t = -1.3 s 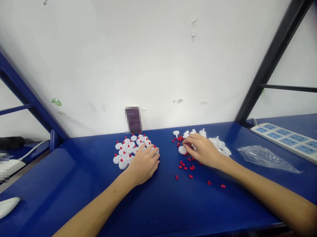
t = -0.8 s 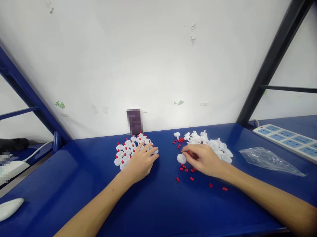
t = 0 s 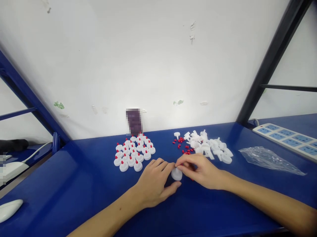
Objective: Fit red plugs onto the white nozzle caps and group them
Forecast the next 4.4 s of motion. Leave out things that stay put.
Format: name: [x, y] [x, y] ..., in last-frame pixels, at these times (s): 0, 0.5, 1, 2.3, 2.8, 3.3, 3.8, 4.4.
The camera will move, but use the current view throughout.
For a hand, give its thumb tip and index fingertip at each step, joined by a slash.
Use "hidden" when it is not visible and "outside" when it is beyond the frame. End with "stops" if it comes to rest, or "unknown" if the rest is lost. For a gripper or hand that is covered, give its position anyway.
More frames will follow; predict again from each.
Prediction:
white nozzle cap: [177, 174] [169, 172] [170, 176] [171, 177] [169, 173] [167, 169] [169, 171] [170, 174]
small red plug: [178, 179] [178, 179] [180, 173] [179, 173] [178, 172] [176, 168] [178, 170] [181, 173]
left hand: [179, 183]/[177, 173] [168, 177]/[165, 177] [170, 183]/[166, 180] [169, 188]/[166, 182] [167, 180]/[168, 174] [170, 171]/[168, 172] [179, 173]/[173, 171] [184, 178]/[176, 178]
right hand: [178, 168]/[177, 170] [181, 178]/[183, 175] [183, 175]/[181, 174] [178, 176]/[180, 174] [178, 174]/[178, 177] [177, 170]/[180, 176] [179, 171]/[183, 179] [179, 178]/[187, 185]

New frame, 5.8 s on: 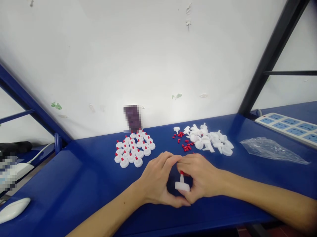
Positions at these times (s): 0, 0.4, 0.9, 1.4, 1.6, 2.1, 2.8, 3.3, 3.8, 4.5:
white nozzle cap: [182, 186] [188, 212] [186, 213] [181, 196] [176, 175] [160, 156] hidden hidden hidden [157, 155]
small red plug: [182, 173] [185, 195] [184, 196] [182, 184] [175, 169] [161, 152] hidden hidden hidden [156, 151]
white nozzle cap: hidden hidden hidden [201, 144] [201, 144] [201, 144] [179, 168] [181, 167] [182, 173] [186, 185]
small red plug: hidden hidden hidden hidden hidden hidden [171, 160] [169, 161] [174, 166] [178, 172]
left hand: [191, 206]/[182, 160] outside/[196, 167] [192, 233]/[196, 171] [188, 217]/[192, 165] [178, 181]/[186, 158] [163, 158]/[164, 154] [170, 163]/[174, 161] [168, 162]/[171, 164] [170, 167]/[176, 164] [172, 173]/[180, 170]
right hand: [178, 194]/[185, 181] outside/[181, 194] outside/[181, 196] [175, 208]/[180, 183] [176, 183]/[178, 168] [203, 144]/[197, 143] [185, 163]/[179, 164] [185, 162]/[181, 163] [182, 170]/[181, 169] [188, 189]/[179, 178]

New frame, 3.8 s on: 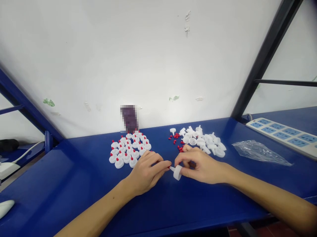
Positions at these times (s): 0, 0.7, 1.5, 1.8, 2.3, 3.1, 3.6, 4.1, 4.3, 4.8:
white nozzle cap: [177, 172] [180, 184] [182, 181] [180, 182] [179, 190] [179, 189] [178, 187] [182, 193] [181, 190] [181, 187]
small red plug: [169, 167] [173, 173] [175, 170] [173, 172] [174, 179] [172, 178] [172, 176] [176, 182] [176, 179] [176, 176]
left hand: [165, 167]/[171, 164] [167, 173]/[175, 170] [188, 202]/[175, 171] [188, 197]/[173, 177] [191, 212]/[172, 180] [195, 213]/[169, 179] [194, 207]/[171, 181] [197, 217]/[172, 187] [197, 215]/[173, 185] [193, 208]/[172, 184]
right hand: [177, 170]/[176, 169] [182, 189]/[174, 179] [178, 185]/[175, 176] [172, 191]/[174, 178] [176, 200]/[174, 184] [176, 196]/[172, 182] [173, 198]/[172, 180] [181, 208]/[179, 190] [180, 204]/[180, 190] [180, 201]/[178, 185]

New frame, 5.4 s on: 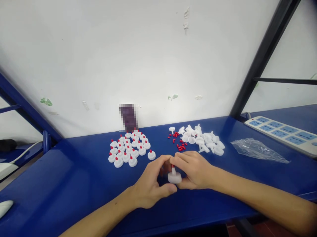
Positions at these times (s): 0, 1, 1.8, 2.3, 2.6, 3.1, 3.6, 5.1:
white nozzle cap: [174, 177] [155, 175] [141, 162] stops
small red plug: [173, 166] hidden [140, 159] stops
white nozzle cap: [172, 130] [171, 129] [167, 137] [167, 148] [165, 153] [170, 151] [171, 163] [172, 164]
small red plug: hidden hidden hidden hidden hidden [163, 161] [165, 158] [168, 156]
left hand: [181, 188]/[177, 166] [155, 180]/[159, 174] [173, 177]/[179, 162] [174, 174]/[178, 165] [172, 173]/[174, 167] [164, 166]/[167, 166] [164, 161]/[166, 161] [169, 170]/[166, 162]
right hand: [171, 179]/[171, 167] [173, 131]/[171, 125] [171, 138]/[171, 140] [172, 150]/[172, 151] [170, 156]/[170, 158] [172, 156]/[179, 155] [171, 163]/[174, 162] [174, 164]/[167, 157]

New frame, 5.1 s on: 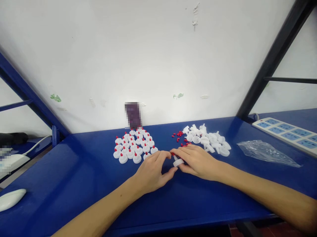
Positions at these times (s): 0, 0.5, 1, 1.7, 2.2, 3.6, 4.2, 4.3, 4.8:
white nozzle cap: [178, 162] [179, 175] [181, 189] [177, 180] [176, 178] [166, 160] [165, 154] [165, 153] [157, 147]
small red plug: [173, 154] [175, 164] [177, 175] [171, 169] [171, 166] [166, 156] [165, 150] [165, 149] [157, 143]
left hand: [174, 168]/[172, 159] [177, 182]/[176, 158] [178, 193]/[172, 179] [179, 194]/[172, 167] [186, 190]/[171, 171] [169, 163]/[171, 151] [167, 161]/[172, 159] [173, 173]/[177, 171] [173, 174]/[175, 161]
right hand: [179, 162]/[171, 155] [178, 176]/[174, 166] [180, 192]/[174, 178] [177, 181]/[169, 175] [178, 177]/[169, 169] [185, 152]/[176, 144] [191, 138]/[188, 136] [190, 137]/[189, 138] [189, 134]/[188, 137]

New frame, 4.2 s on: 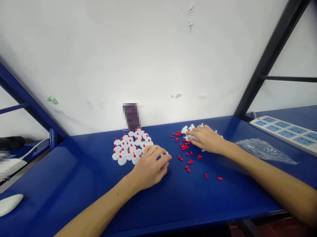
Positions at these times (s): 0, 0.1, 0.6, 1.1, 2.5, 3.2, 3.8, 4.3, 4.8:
white nozzle cap: [164, 155] [164, 154] [156, 148] stops
small red plug: [165, 151] [164, 150] [156, 144] stops
white nozzle cap: [189, 138] [188, 139] [185, 138] [184, 148] [177, 147] [172, 166] stops
small red plug: hidden hidden hidden hidden [171, 168] [168, 158] [175, 162] [173, 159] [171, 161]
left hand: [166, 162]/[172, 160] [173, 173]/[177, 171] [172, 175]/[174, 161] [175, 177]/[182, 161] [172, 170]/[178, 166] [169, 157]/[168, 160] [177, 164]/[176, 168] [169, 160]/[172, 157] [173, 171]/[169, 169]
right hand: [190, 138]/[187, 136] [189, 137]/[188, 138] [187, 135]/[187, 137] [183, 144]/[185, 147] [180, 151]/[176, 149] [175, 171]/[170, 165] [177, 167]/[176, 167] [175, 161]/[173, 162] [175, 162]/[172, 162]

